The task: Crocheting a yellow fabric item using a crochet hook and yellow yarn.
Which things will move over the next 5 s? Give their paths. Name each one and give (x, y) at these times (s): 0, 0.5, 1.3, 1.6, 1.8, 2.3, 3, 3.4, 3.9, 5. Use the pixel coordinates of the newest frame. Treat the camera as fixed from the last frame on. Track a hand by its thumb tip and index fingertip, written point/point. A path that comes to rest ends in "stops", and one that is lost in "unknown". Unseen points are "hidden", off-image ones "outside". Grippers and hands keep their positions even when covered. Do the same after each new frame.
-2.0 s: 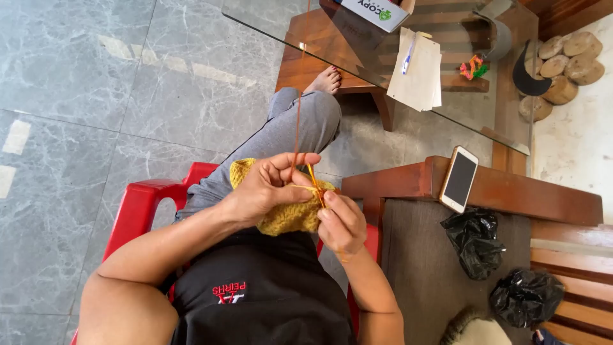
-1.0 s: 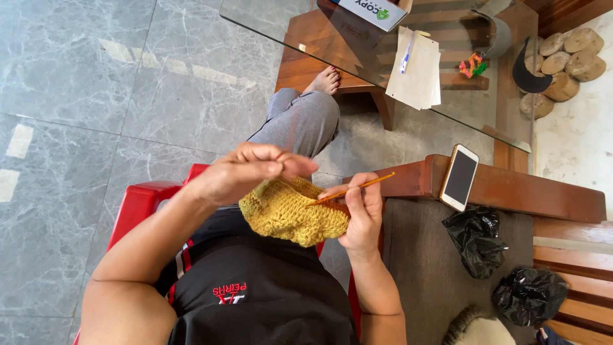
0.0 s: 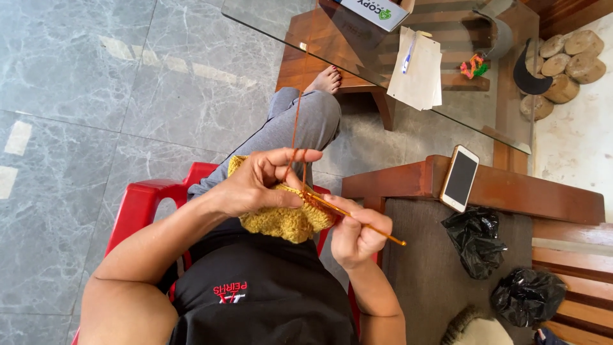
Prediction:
yellow crocheted fabric: (283, 215) (284, 214) (278, 216) (285, 220) (294, 215) (295, 210) (268, 164) (267, 164) (269, 170) (270, 174)
golden crochet hook: (352, 217) (324, 201) (358, 209) (343, 198) (352, 192) (360, 183) (340, 170) (341, 176) (348, 176) (342, 190)
orange yarn strand: (297, 125) (302, 125) (301, 120) (301, 127) (287, 134) (313, 153) (272, 93) (261, 90) (268, 92) (275, 94)
left hand: (303, 206)/(320, 152) (319, 207)/(319, 152) (291, 207)/(314, 180) (318, 215)/(329, 178) (299, 194)/(302, 192) (305, 207)/(319, 132) (304, 177)/(297, 125) (305, 194)/(310, 139) (296, 183)/(308, 145) (305, 193)/(310, 157)
right hand: (354, 217)/(352, 216) (321, 205)/(322, 209) (363, 209)/(361, 209) (347, 199)/(348, 197) (358, 190)/(357, 190) (361, 180)/(361, 180) (333, 163)/(333, 160) (341, 174)/(339, 174) (352, 175)/(350, 174) (343, 188)/(344, 188)

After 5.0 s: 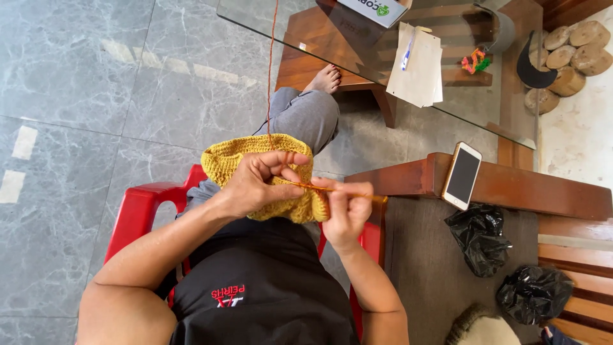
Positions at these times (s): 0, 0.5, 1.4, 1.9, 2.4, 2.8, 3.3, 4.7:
yellow crocheted fabric: (266, 176) (272, 188) (264, 182) (264, 182) (265, 195) (263, 196) (269, 198) (276, 204)
golden crochet hook: (339, 192) (342, 188) (346, 213) (341, 207) (348, 214) (357, 200) (327, 200) (356, 197)
orange yarn strand: (269, 96) (262, 95) (285, 102) (283, 101) (281, 102) (280, 102) (275, 107) (280, 107)
left hand: (302, 195)/(307, 159) (280, 155)/(284, 171) (309, 208)/(309, 138) (313, 200)/(311, 141) (300, 198)/(313, 143) (295, 203)/(314, 159) (302, 193)/(310, 151) (301, 195)/(306, 176)
right hand: (340, 190)/(342, 189) (345, 186)/(347, 183) (343, 211)/(344, 212) (333, 199)/(337, 203) (346, 212)/(332, 202) (363, 199)/(365, 196) (325, 205)/(325, 203) (363, 196)/(363, 195)

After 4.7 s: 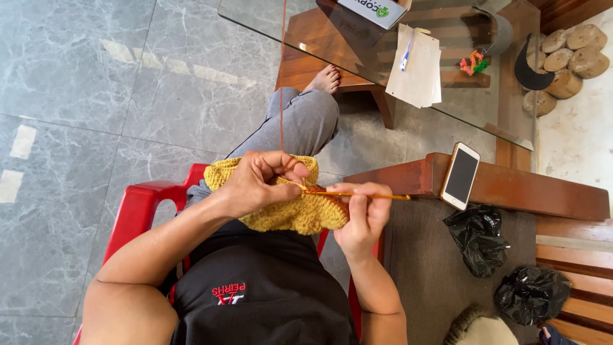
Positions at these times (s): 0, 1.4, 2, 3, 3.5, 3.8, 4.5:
yellow crocheted fabric: (278, 201) (271, 193) (270, 201) (270, 215) (270, 206) (286, 211) (268, 180)
golden crochet hook: (356, 195) (332, 209) (351, 215) (352, 217) (338, 195) (353, 187) (328, 208)
orange yarn strand: (282, 105) (290, 95) (288, 99) (290, 106) (294, 120) (270, 96) (283, 117)
left hand: (302, 192)/(307, 174) (314, 196)/(288, 126) (301, 204)/(313, 140) (290, 208)/(317, 164) (319, 213)/(325, 156) (290, 177)/(288, 182) (294, 230)/(323, 217)
right hand: (364, 193)/(364, 193) (328, 209)/(333, 208) (351, 218)/(346, 211) (351, 218)/(345, 215) (342, 195)/(343, 192) (359, 183)/(356, 184) (335, 225)/(332, 224)

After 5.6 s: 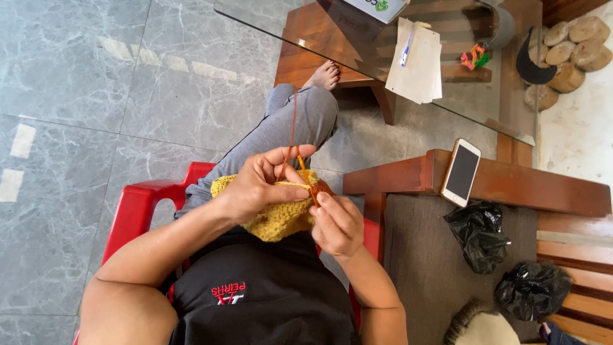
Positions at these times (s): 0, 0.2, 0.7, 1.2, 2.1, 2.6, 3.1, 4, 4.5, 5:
yellow crocheted fabric: (275, 213) (276, 213) (278, 216) (275, 213) (283, 222) (280, 131) (269, 159) (267, 153) stops
golden crochet hook: (314, 196) (345, 218) (337, 210) (319, 201) (344, 191) (379, 162) (346, 156) (337, 175) (342, 179) (336, 179)
orange yarn strand: (294, 115) (287, 113) (289, 114) (290, 109) (293, 119) (329, 165) (278, 99) (302, 174) (295, 174) (287, 105)
left hand: (308, 198)/(314, 148) (298, 194)/(307, 152) (314, 198)/(315, 149) (312, 192)/(308, 144) (310, 219)/(318, 188) (307, 200)/(309, 178) (295, 166)/(300, 110) (293, 168)/(306, 133) (294, 175)/(286, 176) (277, 200)/(308, 140)
right hand: (314, 209)/(312, 210) (340, 223)/(328, 217) (330, 209)/(330, 217) (318, 208)/(315, 209) (350, 187)/(351, 187) (384, 164)/(383, 155) (345, 155)/(345, 155) (341, 175)/(342, 174) (347, 179)/(348, 178) (344, 177)/(349, 173)

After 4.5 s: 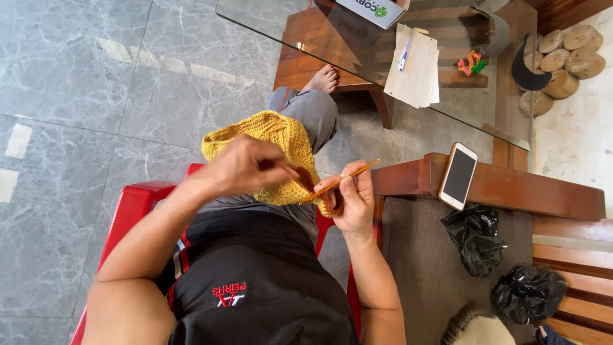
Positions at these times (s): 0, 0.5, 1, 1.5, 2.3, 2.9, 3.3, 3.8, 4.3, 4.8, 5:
yellow crocheted fabric: (270, 153) (269, 153) (264, 156) (264, 157) (268, 165) (265, 177) (266, 181) (270, 192) (267, 187) (274, 198) (272, 197)
golden crochet hook: (341, 180) (335, 179) (333, 193) (339, 202) (321, 202) (355, 200) (341, 201) (350, 189) (316, 216) (357, 196) (353, 188)
orange yarn strand: (295, 174) (288, 105) (284, 91) (285, 91) (294, 97) (284, 101) (283, 111) (279, 111) (280, 106) (283, 115) (289, 115)
left hand: (295, 175)/(287, 176) (278, 199)/(309, 140) (313, 180)/(282, 109) (308, 197)/(298, 121) (312, 202)/(309, 138) (301, 201)/(315, 154) (303, 198)/(308, 143) (300, 202)/(316, 161) (303, 199)/(311, 153) (303, 198)/(309, 173) (309, 205)/(318, 170)
right hand: (346, 180)/(347, 179) (343, 178)/(348, 174) (334, 195)/(330, 192) (336, 203)/(334, 206) (327, 207)/(317, 209) (361, 200)/(360, 199) (336, 195)/(334, 194) (363, 188)/(354, 187) (314, 217)/(314, 220) (365, 193)/(366, 195) (361, 187)/(355, 186)

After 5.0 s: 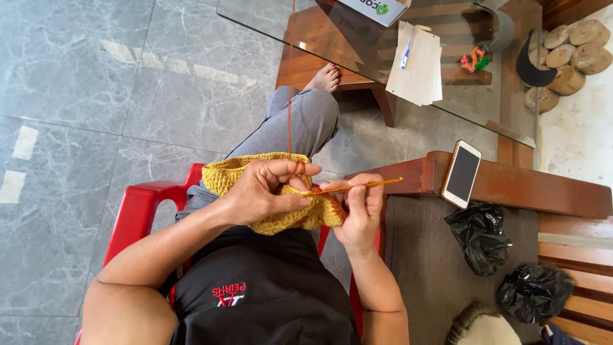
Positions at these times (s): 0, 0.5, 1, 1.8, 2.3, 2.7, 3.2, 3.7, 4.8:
yellow crocheted fabric: (273, 196) (270, 198) (278, 203) (272, 202) (278, 213) (282, 216) (279, 219) (277, 219) (269, 221)
golden crochet hook: (353, 187) (340, 194) (344, 198) (344, 209) (353, 201) (349, 201) (338, 213) (331, 218) (357, 211)
orange yarn strand: (289, 115) (290, 110) (289, 135) (292, 109) (286, 107) (283, 110) (266, 113) (287, 96) (285, 107)
left hand: (309, 204)/(319, 169) (308, 215)/(321, 176) (276, 203)/(286, 195) (308, 195)/(306, 152) (307, 203)/(308, 171) (298, 203)/(305, 185) (295, 182)/(307, 145) (315, 200)/(284, 123) (295, 222)/(318, 149)
right hand: (361, 186)/(356, 185) (342, 192)/(342, 192) (348, 198)/(345, 196) (340, 208)/(341, 208) (357, 198)/(359, 199) (354, 199)/(354, 199) (341, 212)/(341, 211) (326, 222)/(329, 217) (366, 213)/(361, 210)

